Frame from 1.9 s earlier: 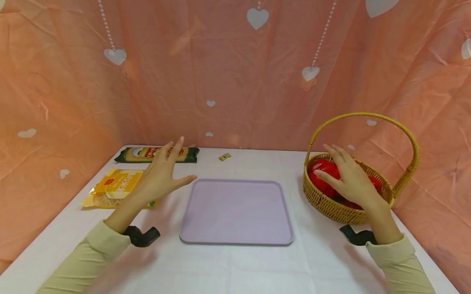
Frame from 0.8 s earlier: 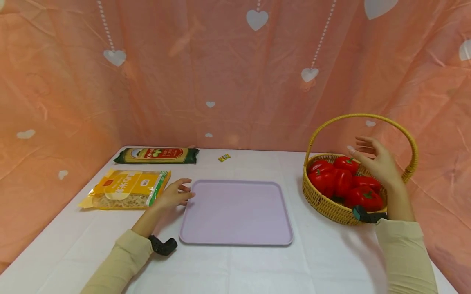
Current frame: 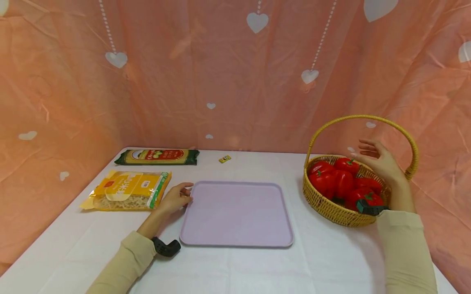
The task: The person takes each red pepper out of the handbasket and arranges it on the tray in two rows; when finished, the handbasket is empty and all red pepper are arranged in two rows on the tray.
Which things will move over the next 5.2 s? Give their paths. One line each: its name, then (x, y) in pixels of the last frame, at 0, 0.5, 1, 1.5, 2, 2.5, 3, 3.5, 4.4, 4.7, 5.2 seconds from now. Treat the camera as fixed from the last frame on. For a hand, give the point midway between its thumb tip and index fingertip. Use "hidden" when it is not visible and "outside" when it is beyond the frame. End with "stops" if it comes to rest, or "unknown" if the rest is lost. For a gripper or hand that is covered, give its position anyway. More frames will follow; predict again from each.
red bell pepper: (347, 166) (347, 166) (347, 166) (346, 166) (348, 164) (351, 154) (325, 155) (266, 158) (214, 173) (209, 178) (205, 180)
right hand: (355, 146) (353, 147) (350, 157) (346, 161) (348, 162) (353, 148) (326, 147) (266, 151) (212, 166) (206, 171) (203, 173)

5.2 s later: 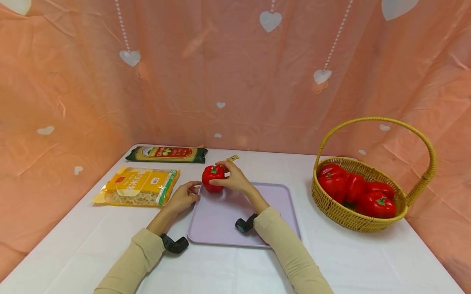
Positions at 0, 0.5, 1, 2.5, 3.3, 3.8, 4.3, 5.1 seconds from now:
right hand: (211, 172) (212, 177) (212, 175) (284, 156) (337, 146) (338, 151) (335, 159) (335, 169)

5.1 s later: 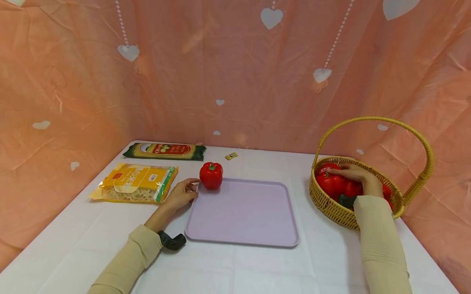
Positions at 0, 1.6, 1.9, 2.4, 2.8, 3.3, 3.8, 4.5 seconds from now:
red bell pepper: (329, 169) (341, 153) (342, 154) (332, 156) (297, 153) (260, 158) (254, 161) (250, 169)
right hand: (333, 168) (344, 149) (344, 148) (333, 150) (297, 148) (258, 154) (253, 157) (248, 165)

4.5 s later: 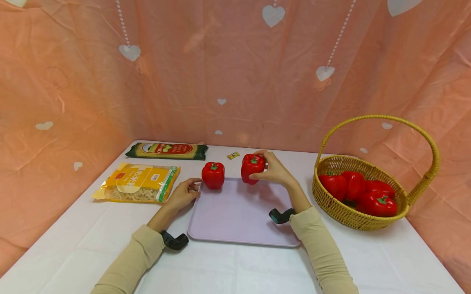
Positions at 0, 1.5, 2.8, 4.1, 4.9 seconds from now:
red bell pepper: (252, 168) (248, 176) stops
right hand: (250, 165) (244, 174) (261, 155) (331, 156) (333, 162)

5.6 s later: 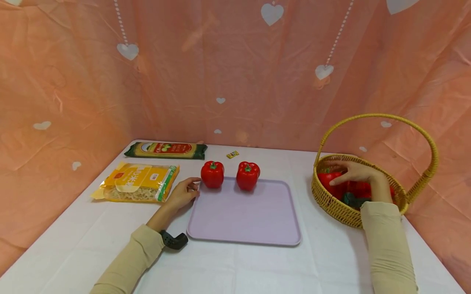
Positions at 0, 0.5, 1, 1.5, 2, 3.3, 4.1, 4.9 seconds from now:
red bell pepper: (332, 180) (332, 180) (334, 173) (331, 168) (304, 170) (281, 178) stops
right hand: (326, 174) (327, 176) (331, 166) (328, 163) (301, 166) (277, 175) stops

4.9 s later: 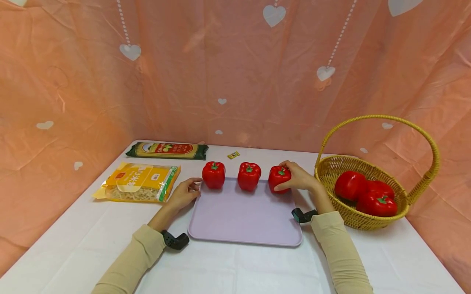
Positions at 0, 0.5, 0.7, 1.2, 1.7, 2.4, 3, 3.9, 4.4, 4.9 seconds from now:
right hand: (275, 177) (275, 176) (276, 173) (283, 166) (314, 159) (340, 150) (335, 159) (334, 174) (338, 184) (337, 183)

